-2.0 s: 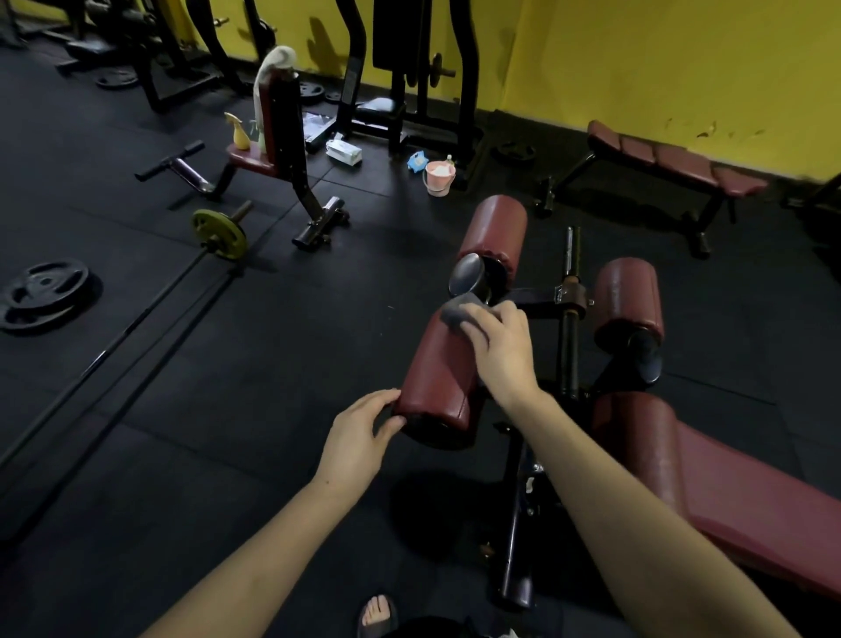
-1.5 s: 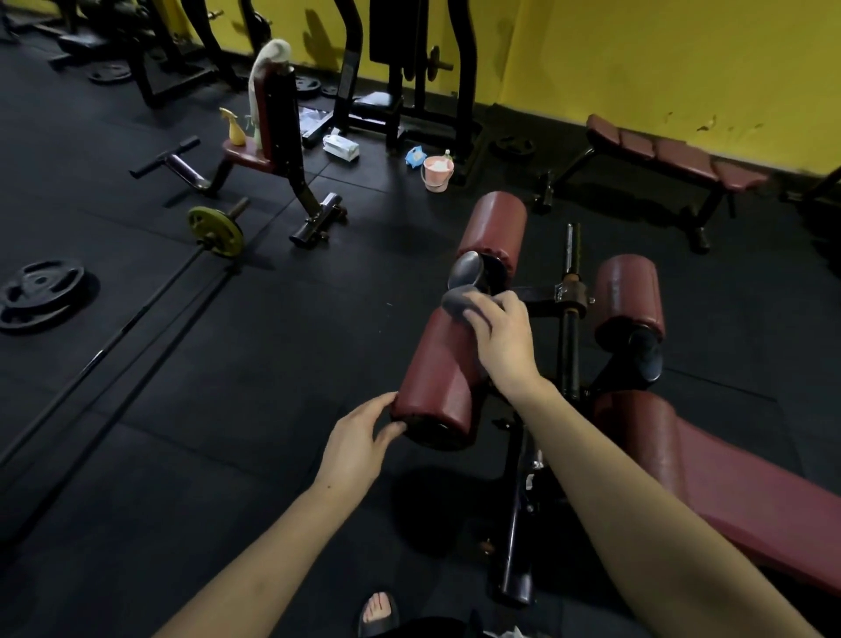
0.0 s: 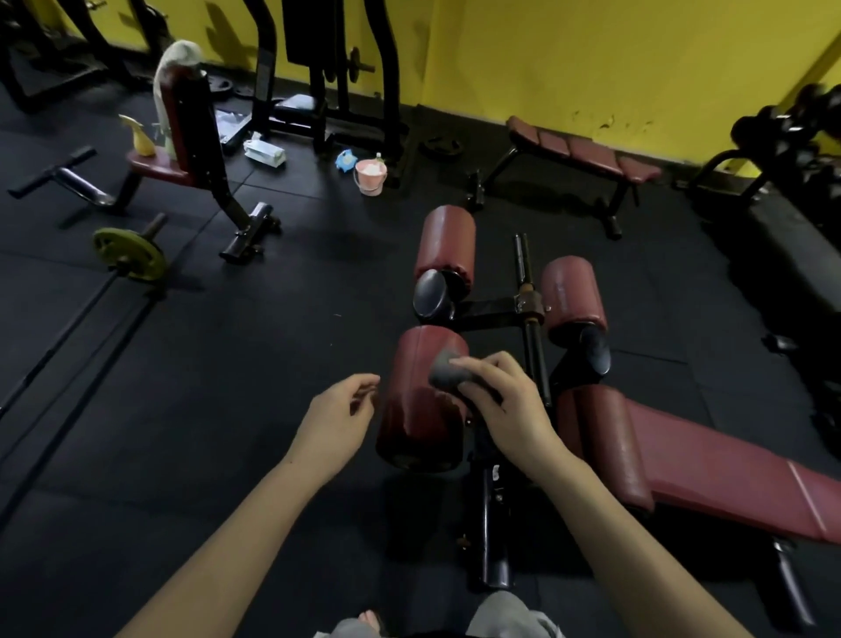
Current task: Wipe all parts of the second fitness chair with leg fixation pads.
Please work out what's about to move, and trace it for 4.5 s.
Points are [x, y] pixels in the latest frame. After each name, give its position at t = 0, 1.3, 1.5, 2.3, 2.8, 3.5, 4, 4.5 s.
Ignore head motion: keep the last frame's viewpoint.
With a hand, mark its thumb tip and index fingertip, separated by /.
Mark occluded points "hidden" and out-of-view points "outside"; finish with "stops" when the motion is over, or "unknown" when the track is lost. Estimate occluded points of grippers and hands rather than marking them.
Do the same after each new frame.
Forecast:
dark gray cleaning cloth: [448, 370] [437, 240] [435, 228] [452, 203] [450, 222] [445, 234] [448, 207] [444, 236]
left hand: [369, 395]/[380, 376] [424, 256]/[426, 254] stops
right hand: [463, 385]/[454, 362] [449, 244]/[442, 231] [445, 228]/[438, 224] [457, 209]/[452, 192] [449, 228]/[453, 218] [447, 234]/[454, 231] [450, 209]/[456, 201] [449, 240]/[452, 230]

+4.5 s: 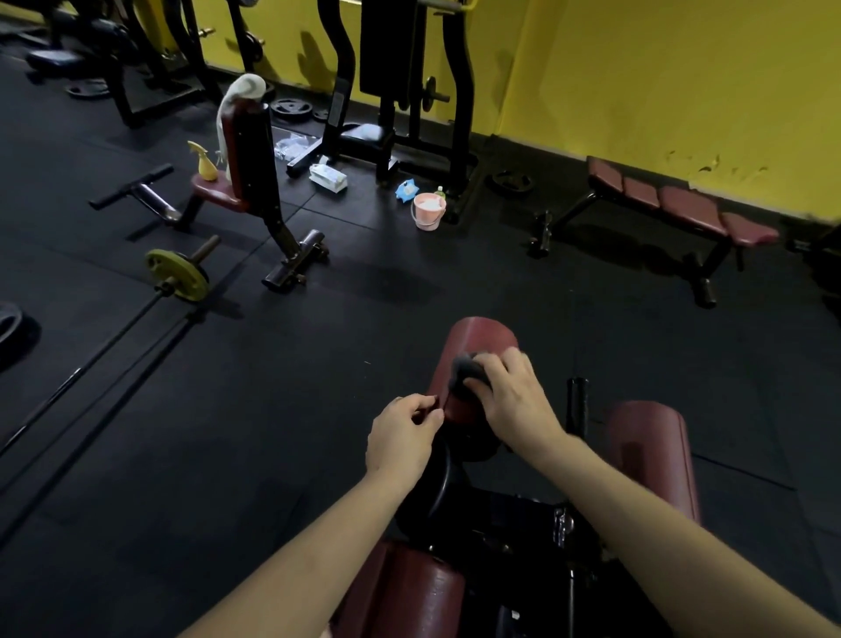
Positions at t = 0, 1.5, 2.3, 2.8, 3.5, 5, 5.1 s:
dark gray cleaning cloth: [467, 372] [467, 357] [460, 376] [466, 390] [459, 383] [477, 312] [473, 334]
left hand: [438, 408]/[435, 396] [432, 406]/[430, 394] [433, 412]/[432, 391] [442, 409]/[435, 394] [436, 410]/[432, 393] [423, 411]/[419, 405] [421, 412]/[418, 403]
right hand: [473, 381]/[480, 363] [472, 361]/[481, 347] [465, 379]/[470, 363] [467, 404]/[476, 379] [464, 387]/[470, 367] [482, 315]/[492, 306] [475, 339]/[484, 326]

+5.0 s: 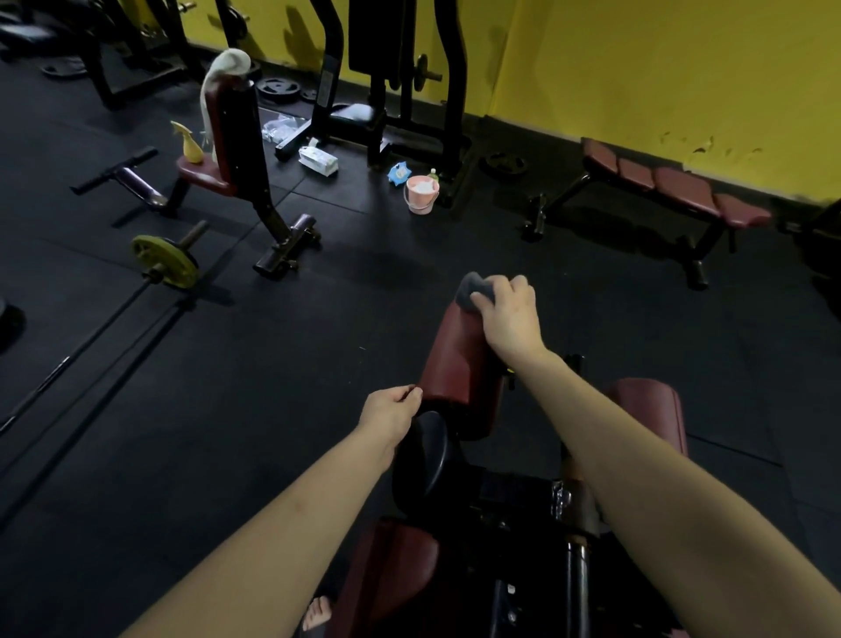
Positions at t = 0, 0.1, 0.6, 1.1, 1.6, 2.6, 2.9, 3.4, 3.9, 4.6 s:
dark gray cleaning cloth: [473, 291] [469, 313] [478, 297] [475, 297] [466, 333] [478, 333] [465, 328] [449, 365] [464, 370] [466, 371]
left hand: [419, 391]/[416, 385] [417, 392]/[414, 383] [429, 387]/[425, 366] [417, 406]/[431, 378] [418, 405]/[434, 381] [427, 414]/[438, 381] [415, 414]/[421, 385] [418, 410]/[426, 381] [427, 416]/[434, 381] [432, 433]/[425, 399]
right hand: [478, 293]/[488, 284] [472, 317]/[481, 305] [485, 301]/[492, 289] [479, 302]/[490, 290] [469, 337]/[475, 322] [480, 342]/[488, 325] [468, 337]/[476, 317] [456, 374]/[459, 351] [469, 386]/[473, 361] [467, 380]/[472, 364]

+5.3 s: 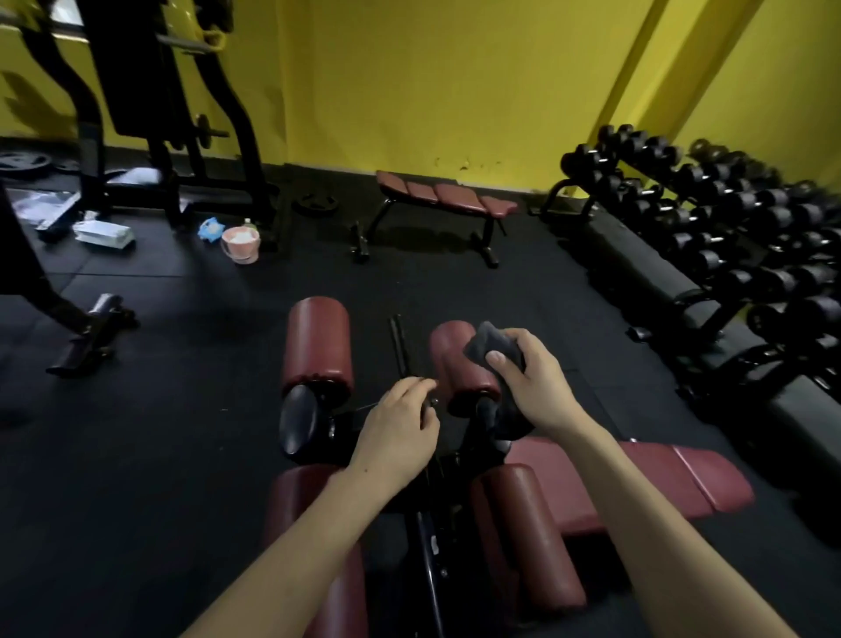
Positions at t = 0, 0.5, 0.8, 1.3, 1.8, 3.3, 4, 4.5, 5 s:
dark gray cleaning cloth: [491, 347] [516, 364] [495, 328] [456, 322] [468, 343] [473, 347] [478, 370] [475, 362] [466, 338]
left hand: [429, 408]/[434, 380] [484, 398]/[484, 377] [487, 386]/[476, 367] [489, 394]/[471, 367] [488, 400]/[469, 370] [487, 401]/[473, 368] [479, 402]/[466, 374] [480, 407]/[468, 377] [473, 401]/[460, 374]
right hand: [494, 353]/[493, 342] [519, 368]/[519, 359] [498, 332]/[496, 323] [462, 326]/[460, 319] [474, 346]/[468, 337] [478, 352]/[474, 343] [484, 382]/[481, 365] [480, 368]/[476, 355] [471, 342]/[467, 332]

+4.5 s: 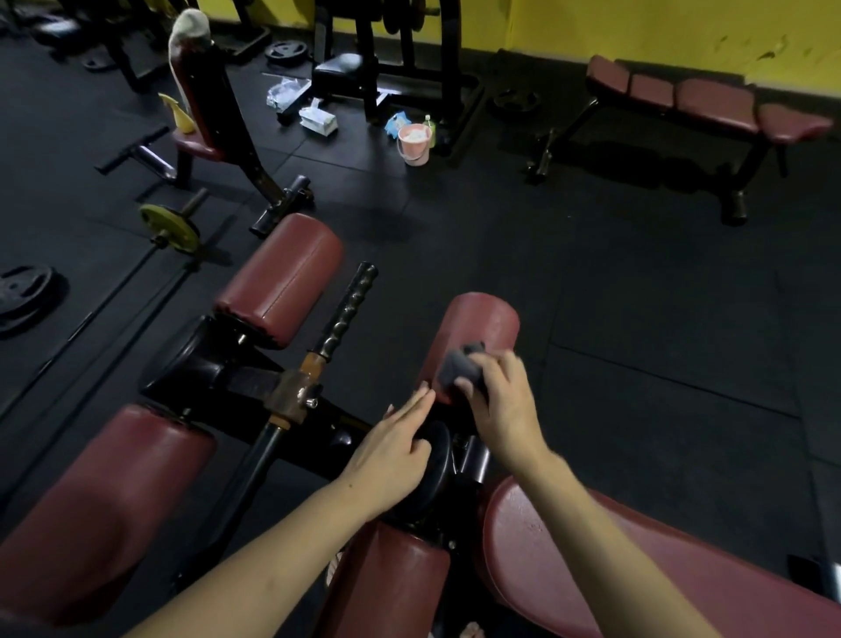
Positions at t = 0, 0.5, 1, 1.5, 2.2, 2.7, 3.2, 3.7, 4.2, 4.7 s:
dark gray cleaning cloth: [461, 367] [476, 326] [475, 295] [490, 290] [489, 301] [491, 292] [475, 321] [463, 357] [459, 373] [465, 377]
left hand: [419, 434]/[433, 384] [413, 421]/[424, 375] [414, 426]/[419, 379] [418, 426]/[429, 380] [415, 415]/[423, 376] [412, 416]/[418, 378] [424, 421]/[428, 377] stops
right hand: [462, 379]/[472, 357] [475, 334]/[486, 317] [477, 303]/[486, 288] [491, 298]/[503, 282] [489, 310]/[501, 294] [491, 300]/[503, 285] [476, 329]/[486, 311] [462, 368]/[473, 346] [457, 389]/[466, 367] [465, 390]/[476, 370]

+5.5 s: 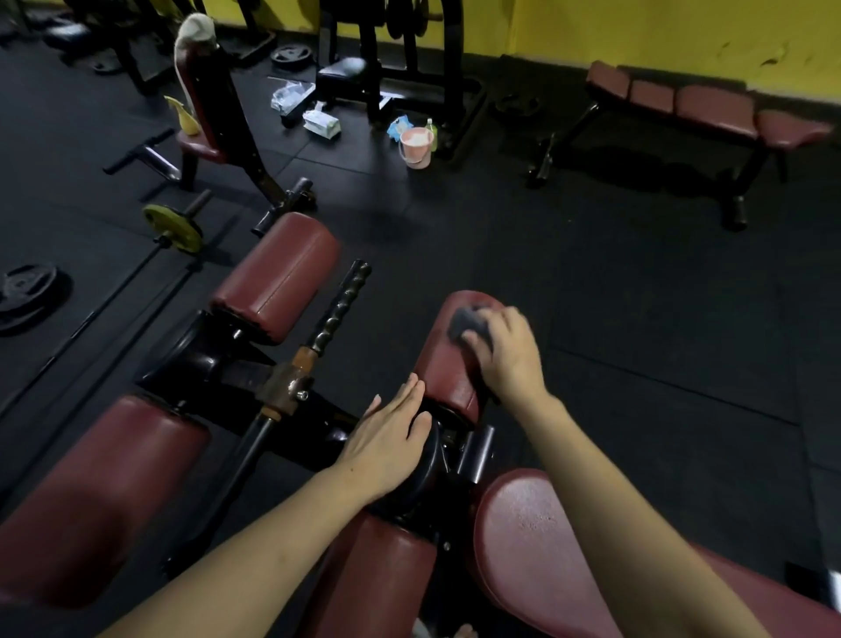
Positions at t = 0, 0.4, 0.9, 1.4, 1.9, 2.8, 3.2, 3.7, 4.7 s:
dark gray cleaning cloth: [468, 325] [469, 364] [523, 463] [632, 621] [596, 575] [534, 543] [563, 497] [539, 527] [539, 533]
left hand: [425, 412]/[421, 377] [419, 411]/[418, 380] [447, 451]/[445, 404] [539, 629]/[557, 576] [533, 611]/[540, 576] [484, 569]/[488, 534] [478, 563]/[479, 525] [478, 571]/[477, 525] [477, 570]/[478, 524]
right hand: [468, 333]/[479, 316] [467, 375]/[481, 354] [520, 471]/[523, 453] [632, 629]/[635, 615] [596, 578]/[598, 565] [536, 566]/[543, 540] [564, 509]/[568, 498] [544, 557]/[547, 527] [518, 540]/[531, 510]

